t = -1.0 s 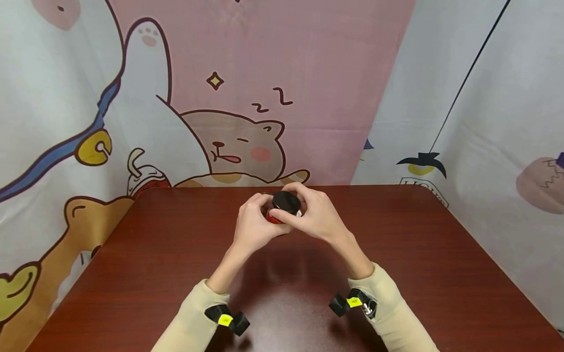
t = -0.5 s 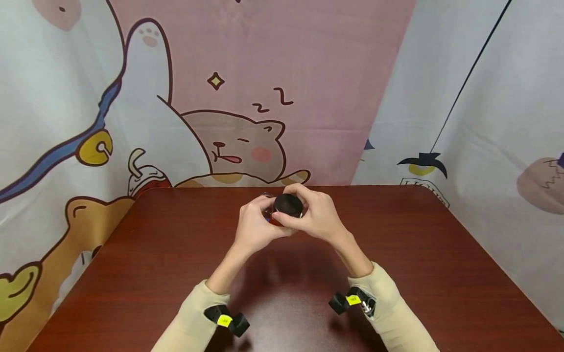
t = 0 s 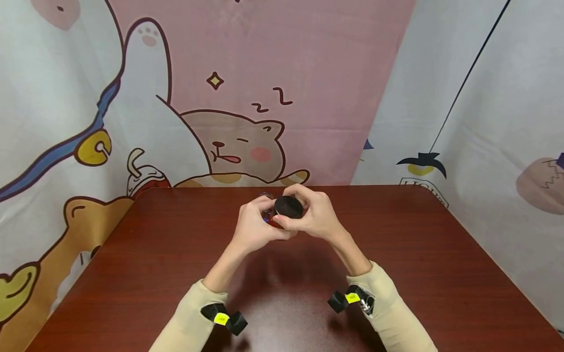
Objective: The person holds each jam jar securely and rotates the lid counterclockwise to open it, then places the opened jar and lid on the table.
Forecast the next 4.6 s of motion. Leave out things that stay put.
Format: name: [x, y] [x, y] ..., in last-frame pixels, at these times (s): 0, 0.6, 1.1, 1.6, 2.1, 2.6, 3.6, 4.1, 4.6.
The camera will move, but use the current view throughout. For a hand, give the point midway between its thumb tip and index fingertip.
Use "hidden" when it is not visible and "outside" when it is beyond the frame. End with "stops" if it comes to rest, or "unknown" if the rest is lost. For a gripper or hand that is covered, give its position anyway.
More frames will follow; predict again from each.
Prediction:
glass jar with red label: [279, 221] [282, 232] [282, 235] [277, 223] [273, 221] [274, 223] [277, 227] [280, 238] [280, 239]
black jar lid with white inside: [289, 206] [285, 211] [284, 211] [286, 207] [285, 207] [287, 210] [288, 214] stops
left hand: [298, 222] [297, 233] [297, 233] [294, 228] [288, 221] [288, 225] [294, 230] [296, 239] [296, 241]
right hand: [286, 209] [282, 216] [282, 209] [285, 207] [286, 210] [288, 213] [289, 220] stops

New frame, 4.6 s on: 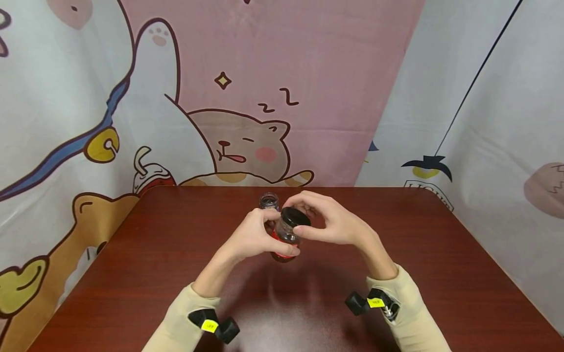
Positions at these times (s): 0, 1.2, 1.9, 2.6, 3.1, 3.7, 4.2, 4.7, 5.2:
glass jar with red label: [285, 239] [277, 230] [272, 225] [270, 225] [270, 228] [269, 232] stops
black jar lid with white inside: [295, 217] [305, 209] [310, 212] [307, 220] [307, 227] [302, 232] [302, 235] stops
left hand: [302, 241] [292, 232] [286, 227] [283, 226] [281, 229] [281, 234] stops
right hand: [295, 221] [309, 212] [314, 216] [311, 225] [312, 231] [307, 234] [308, 237] [312, 241] [312, 244]

